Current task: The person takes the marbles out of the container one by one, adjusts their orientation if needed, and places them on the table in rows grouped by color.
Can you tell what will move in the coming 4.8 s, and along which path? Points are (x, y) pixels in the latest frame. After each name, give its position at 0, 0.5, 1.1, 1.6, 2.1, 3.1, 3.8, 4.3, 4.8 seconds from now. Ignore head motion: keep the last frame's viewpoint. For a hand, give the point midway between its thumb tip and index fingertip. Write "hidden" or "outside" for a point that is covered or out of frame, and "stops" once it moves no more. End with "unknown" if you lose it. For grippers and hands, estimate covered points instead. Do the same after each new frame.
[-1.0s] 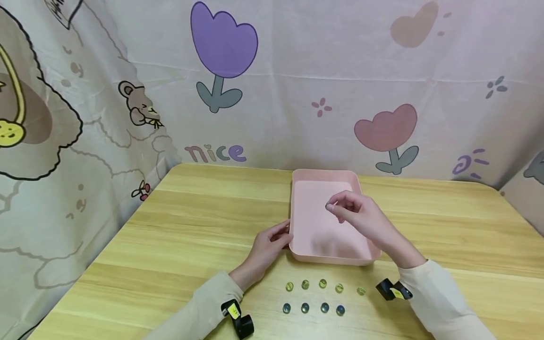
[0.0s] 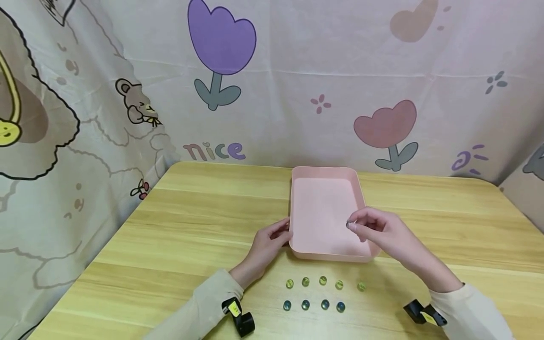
dark blue glass marble: (349, 225) (344, 234) (346, 242) (347, 249) (359, 258) (372, 279) (372, 297) (368, 306) (368, 306)
right hand: (346, 228) (341, 237) (343, 246) (344, 252) (359, 264) (372, 283) (372, 302) (367, 308) (364, 311)

